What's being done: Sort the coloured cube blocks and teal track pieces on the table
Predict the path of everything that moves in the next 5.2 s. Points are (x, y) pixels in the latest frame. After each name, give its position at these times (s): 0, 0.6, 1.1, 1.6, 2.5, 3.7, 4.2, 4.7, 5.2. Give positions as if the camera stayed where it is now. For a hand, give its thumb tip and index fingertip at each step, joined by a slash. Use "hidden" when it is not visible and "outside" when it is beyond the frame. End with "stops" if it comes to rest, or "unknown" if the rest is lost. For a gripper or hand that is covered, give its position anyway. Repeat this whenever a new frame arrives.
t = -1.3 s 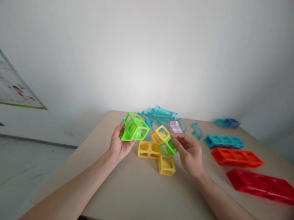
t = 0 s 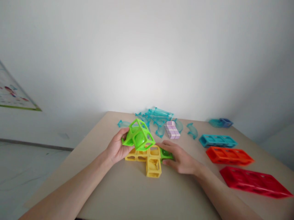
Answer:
green three-cube L-shaped block: (138, 136) (140, 135) (145, 127) (155, 132) (152, 130) (151, 134) (148, 137) (149, 136) (153, 143)
single green cube: (166, 155) (171, 167) (169, 145) (172, 144) (165, 144) (162, 147) (155, 151) (156, 150) (159, 157)
left hand: (130, 129)/(135, 127) (130, 129)/(123, 136) (129, 127)/(130, 129) (142, 147)/(145, 144) (140, 141)/(142, 143) (144, 145)/(144, 150) (143, 144)/(139, 152) (141, 140)/(135, 132) (144, 150)/(141, 143)
right hand: (162, 161)/(154, 145) (161, 152)/(154, 144) (166, 142)/(160, 133) (164, 147)/(157, 140) (164, 152)/(159, 147) (166, 141)/(165, 128) (159, 149)/(163, 132) (161, 146)/(160, 136) (159, 152)/(163, 135)

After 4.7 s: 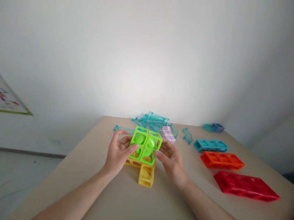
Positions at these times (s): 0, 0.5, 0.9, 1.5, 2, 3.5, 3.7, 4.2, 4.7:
green three-cube L-shaped block: (143, 142) (147, 149) (205, 120) (209, 130) stops
single green cube: (149, 156) (152, 163) (212, 126) (213, 134) (218, 134) stops
yellow two-cube block: (133, 163) (133, 163) (133, 163) (133, 163) (134, 157) (112, 168) (112, 170) (111, 174) (116, 171)
single yellow cube: (151, 161) (151, 161) (151, 161) (151, 161) (150, 159) (132, 154) (133, 158) (132, 158) (137, 154)
single yellow cube: (146, 176) (146, 176) (146, 176) (146, 176) (146, 176) (157, 146) (150, 147) (145, 149) (151, 146)
left hand: (137, 146)/(130, 138) (139, 156)/(137, 149) (135, 151)/(139, 141) (133, 148)/(138, 144) (140, 162)/(145, 151) (132, 149)/(131, 151) (134, 153)/(133, 155) (133, 148)/(133, 152) (133, 146)/(141, 145)
right hand: (157, 152)/(156, 141) (154, 157)/(158, 141) (211, 123)/(212, 116) (212, 131)/(210, 120) (164, 133)/(168, 133) (154, 144)/(152, 142) (147, 148)/(152, 145) (145, 152)/(148, 151) (145, 151)/(154, 138)

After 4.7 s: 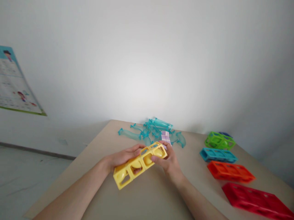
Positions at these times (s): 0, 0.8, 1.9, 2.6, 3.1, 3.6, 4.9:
yellow two-cube block: (129, 173) (132, 170) (145, 156) (148, 161) (143, 149) (139, 155) (135, 140)
single yellow cube: (147, 158) (151, 154) (157, 144) (150, 146) (157, 147) (148, 144) (152, 147)
single yellow cube: (159, 152) (164, 150) (170, 146) (161, 154) (153, 160) (152, 156) (158, 152)
left hand: (142, 150)/(148, 150) (141, 148)/(148, 156) (145, 158)/(140, 148) (146, 152)/(147, 150) (143, 147)/(144, 143) (142, 145)/(142, 139) (136, 137)/(132, 141)
right hand: (153, 156)/(161, 144) (156, 151)/(156, 146) (165, 146)/(168, 143) (157, 150)/(157, 146) (155, 154)/(152, 145) (152, 154)/(149, 148) (153, 156)/(155, 150)

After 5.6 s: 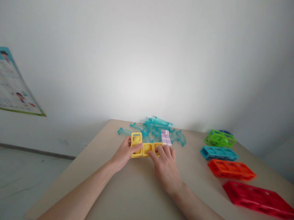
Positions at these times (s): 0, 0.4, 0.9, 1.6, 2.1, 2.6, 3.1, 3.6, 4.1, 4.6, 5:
yellow two-cube block: (136, 145) (135, 140) (136, 144) (133, 154) (134, 152) (140, 150) (136, 148) (137, 153) (138, 154) (134, 150) (135, 152)
single yellow cube: (148, 149) (147, 145) (147, 152) (148, 148) (146, 148) (153, 145) (148, 139) (148, 142) (148, 143) (144, 138) (145, 141)
single yellow cube: (158, 148) (159, 143) (160, 152) (160, 153) (160, 153) (152, 160) (148, 154) (150, 157) (151, 157) (148, 151) (148, 153)
left hand: (143, 144)/(138, 141) (142, 144)/(137, 135) (142, 145)/(137, 139) (141, 143)/(145, 146) (141, 147)/(141, 145) (146, 153)/(140, 145) (141, 142)/(133, 134) (143, 145)/(138, 138) (145, 147)/(142, 139) (139, 140)/(137, 135) (142, 142)/(139, 138)
right hand: (154, 156)/(149, 154) (157, 155)/(149, 147) (152, 152)/(155, 146) (161, 157)/(153, 154) (157, 156)/(158, 149) (147, 155)/(147, 153) (152, 155)/(149, 148) (152, 154)/(150, 151) (151, 153)/(156, 158) (152, 156)/(152, 150) (146, 162)/(148, 161)

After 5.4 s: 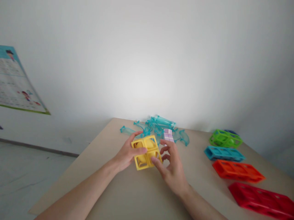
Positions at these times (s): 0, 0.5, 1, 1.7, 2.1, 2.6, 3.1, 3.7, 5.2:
yellow two-cube block: (140, 154) (140, 158) (142, 155) (143, 153) (142, 154) (142, 153) (145, 156) (197, 128) (196, 134)
single yellow cube: (151, 143) (154, 154) (155, 152) (155, 151) (155, 151) (154, 151) (158, 151) (206, 126) (207, 132)
single yellow cube: (154, 158) (152, 169) (153, 167) (153, 164) (153, 165) (152, 164) (157, 164) (204, 135) (205, 138)
left hand: (148, 149)/(143, 133) (149, 167)/(148, 136) (148, 164)/(144, 132) (148, 163)/(148, 138) (148, 164)/(148, 136) (148, 163)/(147, 135) (149, 161)/(148, 138) (147, 153)/(150, 142) (147, 152)/(149, 148)
right hand: (155, 157)/(161, 142) (150, 164)/(151, 147) (152, 162)/(155, 142) (153, 162)/(153, 147) (152, 164)/(152, 150) (153, 161)/(154, 146) (158, 156)/(155, 146) (210, 130)/(209, 123) (175, 142)/(175, 139)

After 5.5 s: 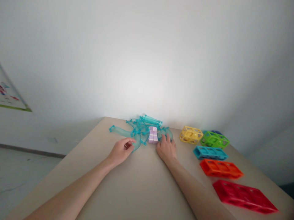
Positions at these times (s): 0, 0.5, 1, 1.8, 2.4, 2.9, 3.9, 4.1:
curved teal track piece: (137, 144) (136, 143) (136, 142) (124, 134) (117, 125) (118, 139) (114, 139) (116, 141)
short curved teal track piece: (145, 137) (145, 137) (149, 136) (144, 141) (144, 141) (142, 143) (142, 143) hidden
left hand: (135, 146)/(137, 143) (134, 146)/(133, 143) (134, 148)/(133, 145) (115, 131)/(115, 132) (110, 131)/(111, 128) (122, 132)/(121, 132) (115, 130)/(114, 133) (117, 131)/(116, 133)
right hand: (161, 143)/(162, 136) (145, 146)/(144, 139) (152, 143)/(149, 140) (148, 147)/(146, 142) (149, 146)/(145, 143) (148, 137)/(146, 132) (143, 137)/(141, 134) (134, 147)/(129, 137)

